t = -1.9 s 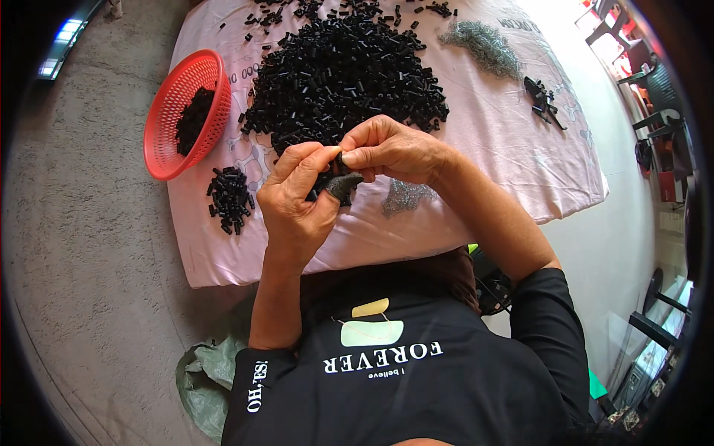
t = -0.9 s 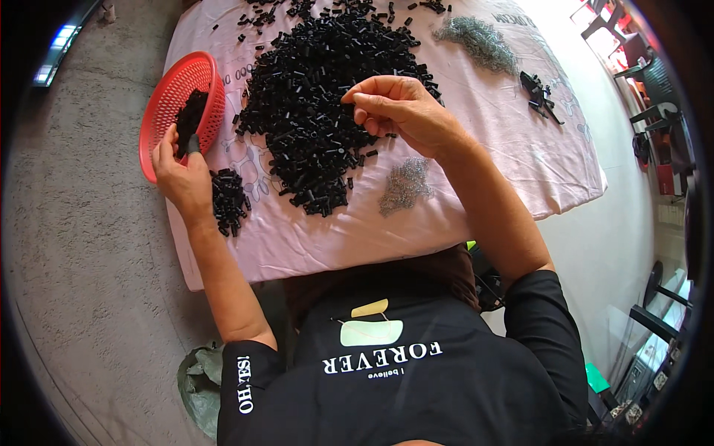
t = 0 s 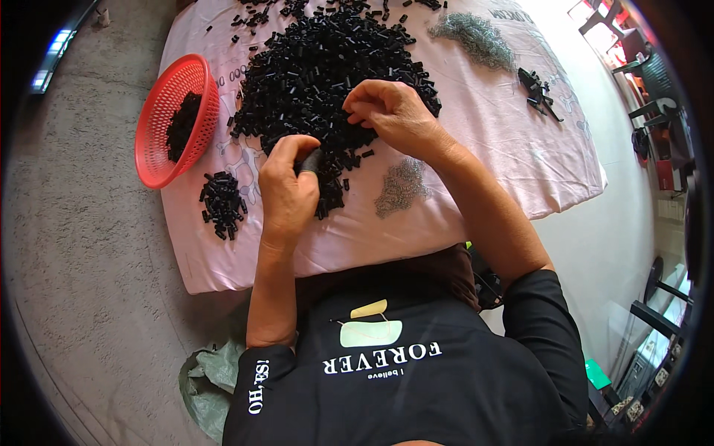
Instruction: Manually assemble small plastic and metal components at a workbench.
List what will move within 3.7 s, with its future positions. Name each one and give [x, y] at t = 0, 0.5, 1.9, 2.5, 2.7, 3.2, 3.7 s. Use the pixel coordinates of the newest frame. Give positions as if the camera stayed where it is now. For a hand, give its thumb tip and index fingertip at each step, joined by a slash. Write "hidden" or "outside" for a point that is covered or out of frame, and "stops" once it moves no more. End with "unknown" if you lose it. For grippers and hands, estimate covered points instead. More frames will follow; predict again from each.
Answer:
small black plastic piece: hidden hidden hidden hidden [312, 129] [333, 131] [348, 97]
left hand: [300, 169]/[313, 145] [288, 166]/[298, 142] [284, 146]/[296, 118] [290, 149]/[298, 129] [294, 154]/[306, 127] [317, 151]/[330, 124] [343, 182]/[358, 167]
right hand: [353, 105]/[348, 108] [353, 109]/[345, 113] [347, 108]/[346, 105] [346, 114]/[344, 112] [343, 119]/[340, 118] [335, 125]/[327, 125] [353, 85]/[345, 97]

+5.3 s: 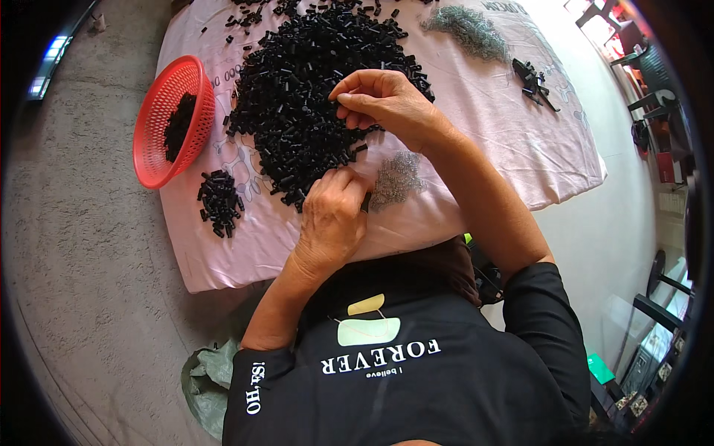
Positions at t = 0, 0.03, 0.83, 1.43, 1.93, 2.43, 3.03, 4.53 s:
small black plastic piece: hidden hidden [328, 159] [331, 156] [341, 156] [352, 156] [339, 153] [336, 143]
left hand: [348, 205]/[366, 188] [348, 205]/[366, 188] [302, 186]/[317, 159] [315, 179]/[320, 156] [320, 166]/[328, 157] [322, 179]/[328, 161] [323, 178]/[330, 161] [320, 195]/[325, 182]

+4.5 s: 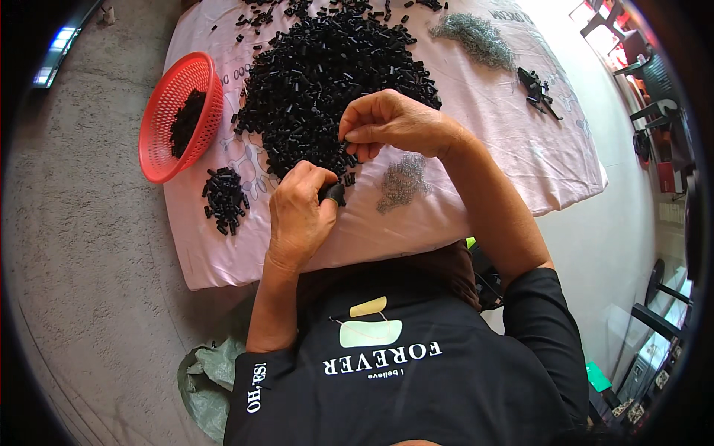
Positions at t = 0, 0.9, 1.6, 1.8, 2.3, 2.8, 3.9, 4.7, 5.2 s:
small black plastic piece: [344, 144] [336, 149] [334, 152] [333, 152] [333, 151] [327, 153] [328, 149] stops
left hand: [325, 195]/[331, 183] [319, 175]/[324, 155] [320, 169]/[321, 156] [320, 171]/[320, 159] [321, 174]/[319, 160] [319, 178]/[317, 162] [322, 182]/[321, 163] [317, 176]/[317, 164] [322, 177]/[318, 158]
right hand: [346, 137]/[341, 141] [340, 139]/[332, 145] [341, 144]/[331, 146] [341, 144]/[331, 146] [341, 141]/[330, 145] [334, 143]/[323, 147] [333, 143]/[321, 140] stops

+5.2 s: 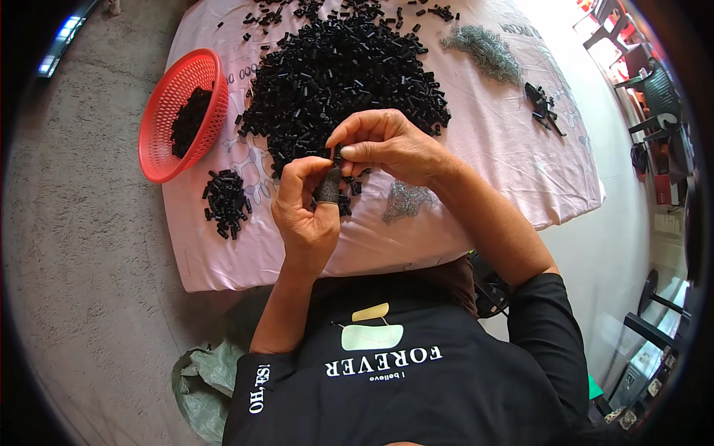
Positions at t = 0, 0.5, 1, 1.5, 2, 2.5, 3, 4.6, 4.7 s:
small black plastic piece: [337, 155] [338, 155] [340, 157] [341, 172] [343, 178] [330, 166] hidden hidden hidden
left hand: [329, 185]/[327, 166] [333, 186]/[327, 166] [335, 180]/[321, 156] [344, 193]/[339, 159] [337, 196]/[342, 165] [317, 184]/[324, 154] [231, 148]/[229, 124] [358, 203]/[373, 186] [361, 206]/[377, 190]
right hand: [345, 150]/[330, 144] [344, 148]/[335, 142] [345, 152]/[334, 145] [346, 169]/[329, 151] [346, 176]/[328, 154] [344, 163]/[331, 150] [353, 117]/[347, 119] [355, 125]/[350, 122] [355, 124]/[350, 122]

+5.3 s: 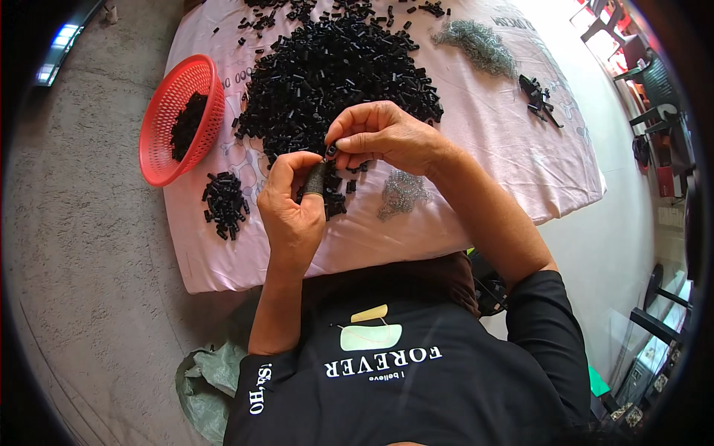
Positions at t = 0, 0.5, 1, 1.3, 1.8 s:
small black plastic piece: [331, 149] [329, 156] [337, 135] [336, 139] hidden
tiny metal spring: [325, 159] [327, 158] [337, 135] [336, 139] hidden
left hand: [311, 185]/[316, 161] [314, 181]/[317, 161] [332, 194]/[343, 178] [341, 195]/[349, 176] [323, 189]/[329, 165]
right hand: [340, 141]/[328, 141] [337, 150]/[329, 150] [345, 128]/[335, 129] [343, 131]/[334, 132] unknown

